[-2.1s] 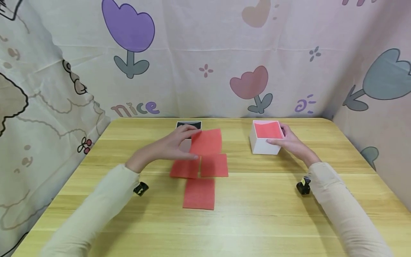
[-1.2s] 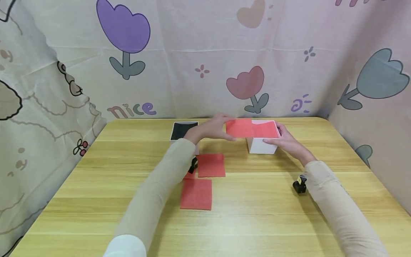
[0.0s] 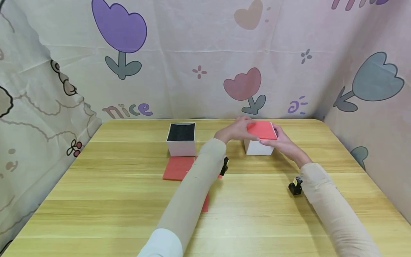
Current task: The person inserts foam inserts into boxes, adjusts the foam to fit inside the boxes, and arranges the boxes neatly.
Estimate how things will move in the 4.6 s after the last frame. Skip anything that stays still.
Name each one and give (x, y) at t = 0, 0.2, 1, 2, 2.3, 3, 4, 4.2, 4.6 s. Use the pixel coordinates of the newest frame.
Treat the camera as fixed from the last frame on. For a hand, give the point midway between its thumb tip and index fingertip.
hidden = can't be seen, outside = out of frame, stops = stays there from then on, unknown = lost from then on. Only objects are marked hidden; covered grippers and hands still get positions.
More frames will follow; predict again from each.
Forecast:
left hand: (255, 130) (256, 131) (257, 130) (273, 140) (275, 142) (274, 133) (268, 138) (259, 143) (245, 147)

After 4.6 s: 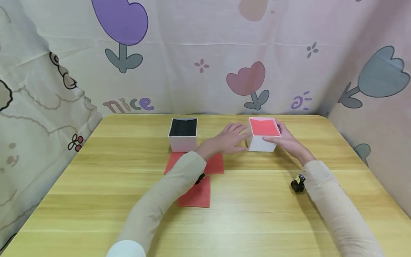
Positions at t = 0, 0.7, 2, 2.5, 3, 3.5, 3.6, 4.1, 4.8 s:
red square foam sheet: (173, 161) (173, 161) (179, 165) (178, 166) (174, 167) (176, 159) (179, 158) (208, 142) (242, 124)
left hand: (247, 144) (189, 161) (172, 167) (171, 168) (168, 166) (170, 161) (172, 160) (200, 143) (237, 125)

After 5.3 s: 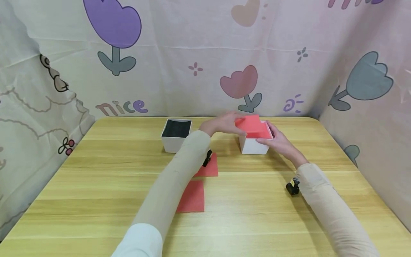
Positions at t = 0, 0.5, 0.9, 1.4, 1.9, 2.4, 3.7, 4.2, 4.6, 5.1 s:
red square foam sheet: (249, 124) (258, 127) (258, 128) (259, 129) (259, 129) (257, 126) (260, 129) stops
left hand: (245, 125) (252, 128) (252, 130) (251, 128) (251, 128) (269, 138) (266, 133) unknown

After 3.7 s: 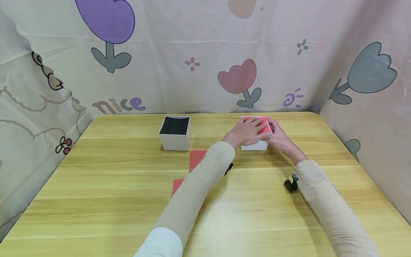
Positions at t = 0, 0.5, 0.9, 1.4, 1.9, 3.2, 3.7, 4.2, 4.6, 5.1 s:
red square foam sheet: (177, 186) (177, 186) (177, 186) (177, 186) (177, 186) (177, 186) (177, 186) (177, 186) (187, 197) (190, 182)

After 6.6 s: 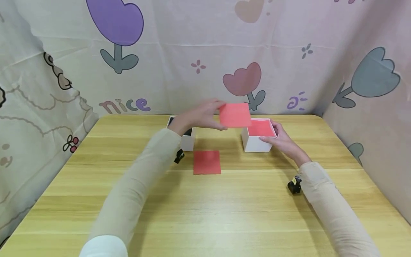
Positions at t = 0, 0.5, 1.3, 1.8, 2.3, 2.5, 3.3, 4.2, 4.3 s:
red square foam sheet: (235, 115) (244, 118) (259, 127) stops
left hand: (224, 116) (235, 119) (249, 127) (251, 127) (252, 126) (252, 125) (268, 138) (268, 142) (269, 141)

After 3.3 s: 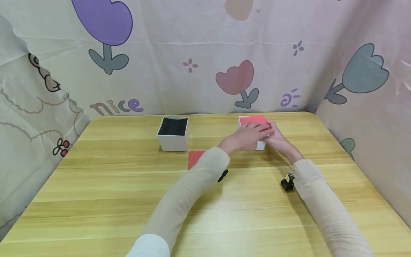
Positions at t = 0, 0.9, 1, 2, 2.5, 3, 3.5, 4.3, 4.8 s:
red square foam sheet: (195, 158) (195, 158) (195, 158) (195, 158) (195, 158) (195, 158) (195, 158) (195, 158) (194, 169)
left hand: (262, 136) (262, 140) (262, 139) (266, 129) (265, 130) (248, 138) (220, 146) (195, 166) (195, 164)

